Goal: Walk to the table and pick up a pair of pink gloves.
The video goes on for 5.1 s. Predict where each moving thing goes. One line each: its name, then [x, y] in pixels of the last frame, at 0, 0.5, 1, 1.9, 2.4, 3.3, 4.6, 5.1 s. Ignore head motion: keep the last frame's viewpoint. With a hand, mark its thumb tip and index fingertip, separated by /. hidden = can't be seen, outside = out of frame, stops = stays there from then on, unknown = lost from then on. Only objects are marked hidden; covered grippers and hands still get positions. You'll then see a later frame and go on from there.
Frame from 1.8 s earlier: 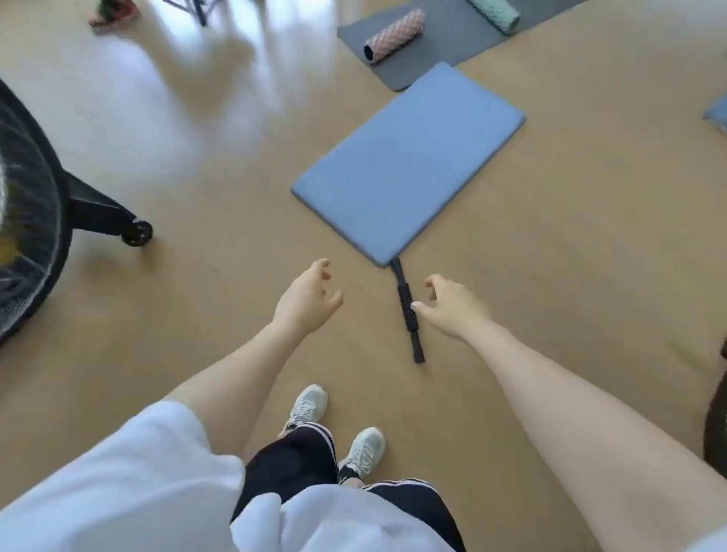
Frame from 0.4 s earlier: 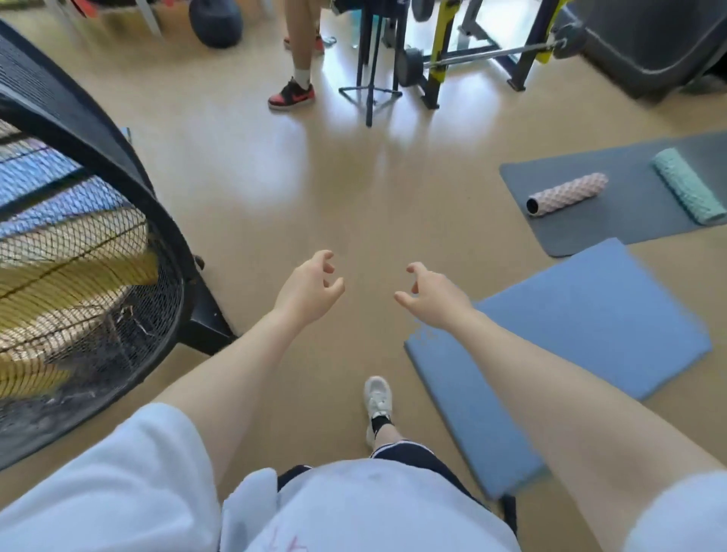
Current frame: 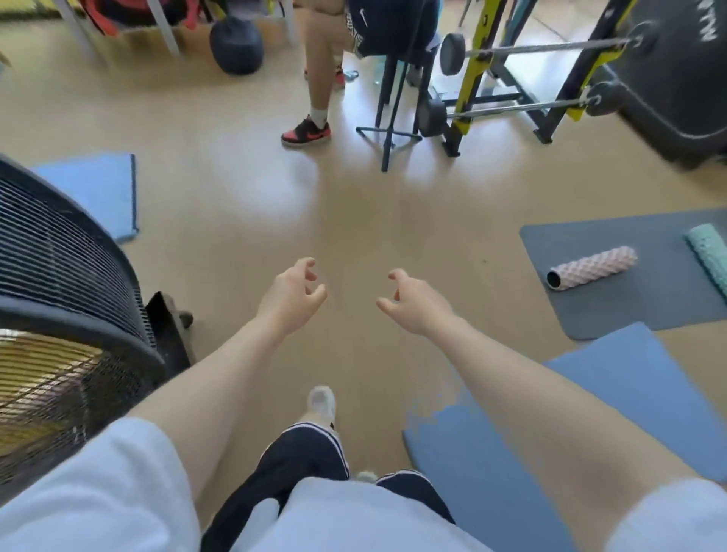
left hand: [323, 283]/[314, 260] [223, 139]/[215, 129] [183, 59]/[174, 54] outside outside outside outside outside
right hand: [378, 297]/[391, 274] [272, 135]/[283, 127] [225, 55]/[231, 49] outside outside outside outside outside

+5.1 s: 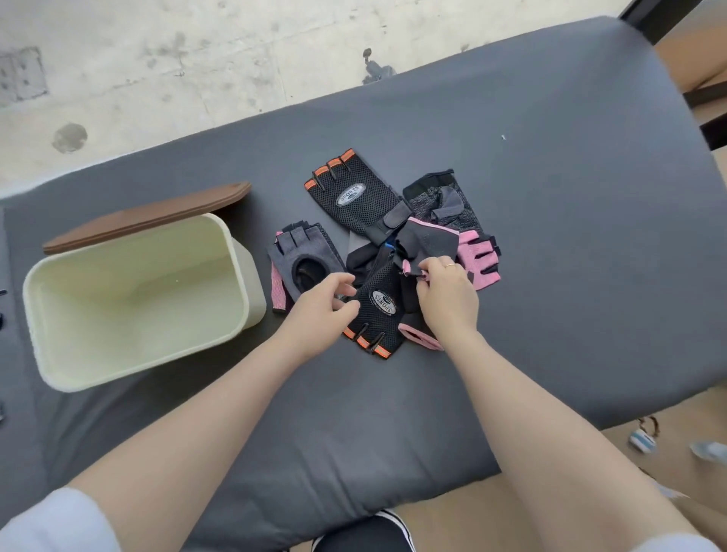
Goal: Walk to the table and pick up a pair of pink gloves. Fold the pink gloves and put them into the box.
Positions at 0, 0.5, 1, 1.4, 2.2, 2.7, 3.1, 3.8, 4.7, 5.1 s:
black fingerless glove with pink trim: [432, 246] [386, 317] [228, 476] [242, 451] [350, 351] [329, 361] [304, 397] [337, 373] [269, 466] [224, 527]
black fingerless glove with pink trim: [423, 323] [423, 323] [423, 323] [423, 323] [432, 299] [420, 344] [394, 381] [391, 351] [301, 392] [301, 392]
left hand: [355, 300]/[358, 277] [346, 320]/[353, 309] [232, 453]/[250, 441] [201, 416]/[206, 392] [342, 322]/[337, 318] [332, 325]/[335, 321] [315, 347]/[313, 348] [325, 364]/[306, 332] [286, 416]/[279, 424] [220, 465]/[218, 484]
right hand: [424, 275]/[426, 264] [414, 315]/[406, 305] [288, 441]/[294, 394] [276, 419]/[267, 429] [413, 343]/[443, 307] [438, 333]/[437, 323] [402, 350]/[390, 343] [399, 344]/[410, 325] [278, 441]/[272, 420] [238, 466]/[228, 454]

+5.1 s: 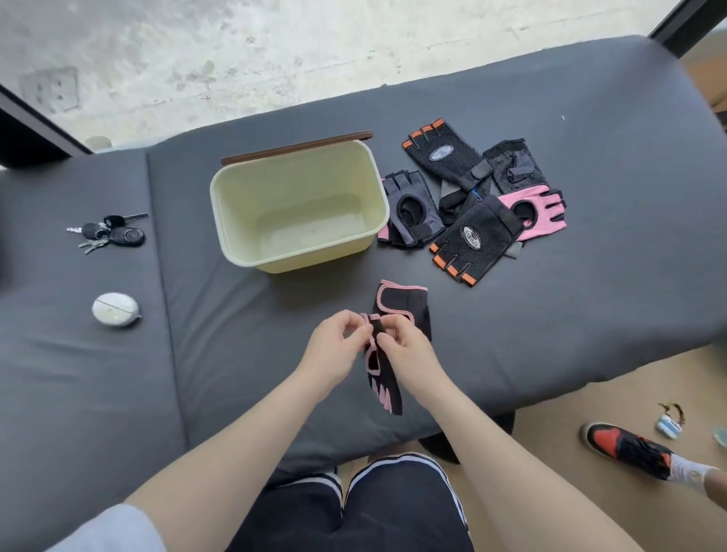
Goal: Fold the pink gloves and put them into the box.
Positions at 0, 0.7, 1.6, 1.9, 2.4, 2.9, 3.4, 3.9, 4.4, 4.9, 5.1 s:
black fingerless glove with pink trim: [382, 366] [324, 373] [327, 321] [330, 311] [317, 317] [307, 346] [304, 353] [306, 354] [298, 349] [296, 350] [297, 355]
black fingerless glove with pink trim: [406, 310] [406, 310] [392, 318] [394, 311] [393, 310] [372, 351] [369, 363] [369, 368] [356, 367] [360, 352] [359, 354]
left hand: [371, 325]/[372, 337] [283, 350]/[278, 362] [303, 297]/[315, 287] [317, 298]/[321, 284] [348, 327]/[343, 321] [329, 357]/[325, 358] [333, 376]/[328, 360] [325, 329]/[318, 325] [313, 339]/[325, 333] [311, 375]/[311, 373] [309, 389]/[332, 367]
right hand: [378, 334]/[367, 326] [365, 349]/[355, 356] [400, 300]/[388, 295] [392, 292]/[381, 283] [392, 290]/[382, 288] [344, 328]/[354, 337] [351, 326]/[334, 313] [362, 334]/[352, 331] [354, 331]/[353, 310] [333, 357]/[332, 347] [336, 358]/[332, 361]

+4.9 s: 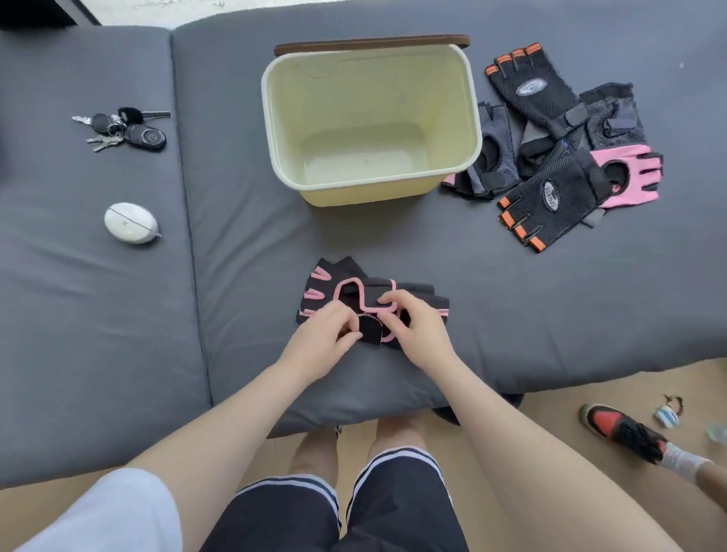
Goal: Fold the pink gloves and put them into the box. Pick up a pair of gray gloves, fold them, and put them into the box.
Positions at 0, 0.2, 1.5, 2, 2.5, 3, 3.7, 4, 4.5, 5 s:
black fingerless glove with pink trim: [343, 298] [343, 303] [351, 306] [367, 156] [337, 150] [332, 147] [331, 159] stops
black fingerless glove with pink trim: [411, 310] [409, 311] [411, 320] [463, 163] [396, 149] [397, 144] [403, 146] stops
gray fingerless glove: [493, 151] [493, 151] [493, 151] [493, 151] [493, 151] [493, 151] [481, 151] [483, 176] [512, 285] [485, 281]
left hand: [354, 327]/[353, 325] [347, 342]/[373, 321] [349, 304]/[332, 287] [352, 153]/[338, 131] [326, 146]/[316, 128] [340, 179]/[345, 158] [469, 131]/[487, 131] [462, 188]/[473, 189] [510, 277]/[514, 279] [435, 279]/[451, 270]
right hand: [381, 311]/[380, 300] [384, 313]/[380, 315] [395, 317]/[440, 288] [460, 154]/[472, 126] [422, 151]/[425, 110] [382, 147]/[372, 146] [485, 202]/[487, 171] [482, 216]/[477, 200] [549, 257]/[521, 249] [527, 286]/[532, 261]

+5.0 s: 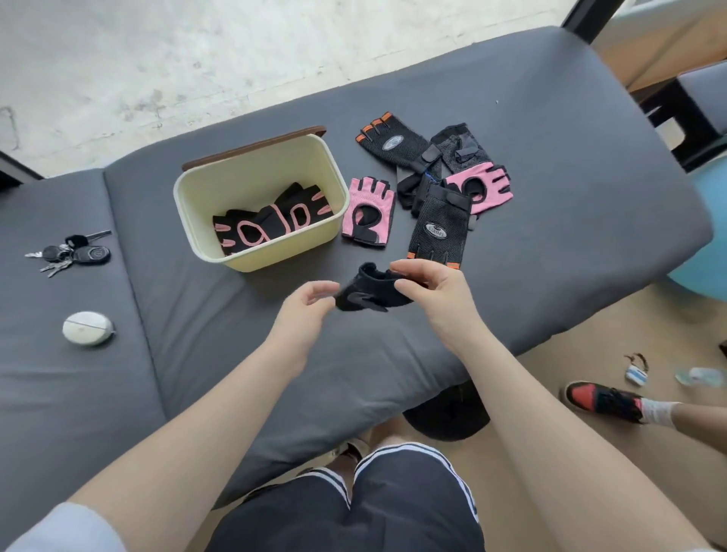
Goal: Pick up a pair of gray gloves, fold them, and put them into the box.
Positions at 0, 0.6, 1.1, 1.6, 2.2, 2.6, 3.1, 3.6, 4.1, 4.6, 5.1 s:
gray fingerless glove: [373, 289] [419, 208] [411, 175] [407, 166] [415, 163] [409, 188] [387, 246] [384, 256] [382, 255] [389, 265] [383, 290]
gray fingerless glove: [461, 149] [461, 149] [461, 149] [461, 149] [463, 137] [449, 235] [450, 242] [456, 285] [446, 263] [435, 286] [424, 292]
black mesh glove with orange fingertips: [440, 226] [440, 226] [416, 232] [388, 240] stops
left hand: [333, 298]/[343, 288] [401, 208]/[410, 191] [408, 166]/[412, 158] [391, 152]/[399, 142] [404, 160]/[410, 139] [399, 207]/[414, 197] [371, 282]/[372, 254] [363, 301]/[368, 284] [371, 252]/[380, 241] [382, 234]/[391, 252] [376, 275]/[371, 261]
right hand: [397, 283]/[391, 264] [436, 225]/[429, 218] [442, 226]/[449, 225] [477, 163]/[467, 161] [483, 160]/[467, 143] [464, 273]/[450, 244] [438, 257]/[432, 236] [413, 305]/[442, 286] [476, 248]/[473, 240] [457, 262]/[449, 254] [436, 267]/[445, 259]

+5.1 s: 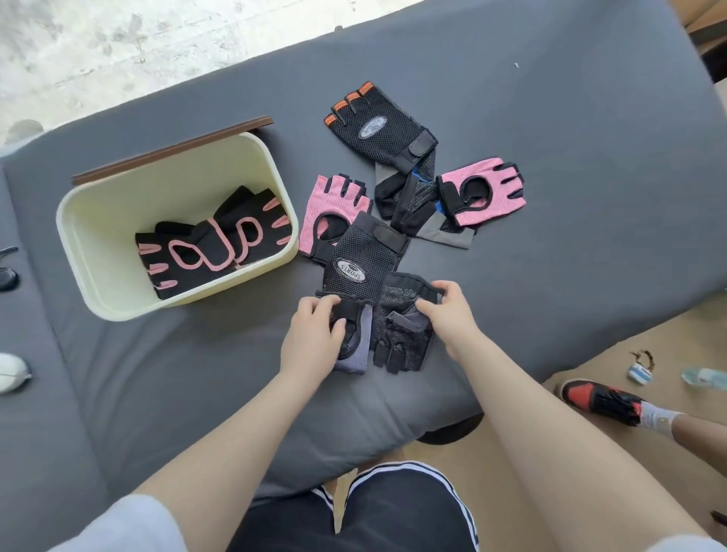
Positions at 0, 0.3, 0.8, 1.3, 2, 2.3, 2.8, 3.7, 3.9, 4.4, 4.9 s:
gray fingerless glove: [348, 335] [307, 334] [275, 350] [288, 342] stops
gray fingerless glove: [404, 322] [408, 314] [395, 296] [394, 298] [393, 298] [393, 298] [393, 298] [396, 295] [398, 295] [355, 356] [355, 335]
left hand: [339, 316]/[336, 294] [372, 312]/[355, 322] [254, 342]/[250, 328] [318, 362]/[326, 332] [295, 333]/[324, 308] [293, 339]/[324, 307] [313, 342]/[321, 311] [325, 356]/[319, 322] [319, 345]/[317, 338] [302, 302]/[302, 295] [310, 322]/[316, 317]
right hand: [419, 300]/[432, 285] [427, 294]/[421, 282] [370, 349]/[362, 325] [379, 337]/[366, 325] [335, 358]/[339, 343] [334, 337]/[340, 333] [344, 368]/[334, 370] [372, 324]/[363, 317] [378, 304]/[366, 280] [336, 335]/[340, 342] [335, 306]/[338, 288]

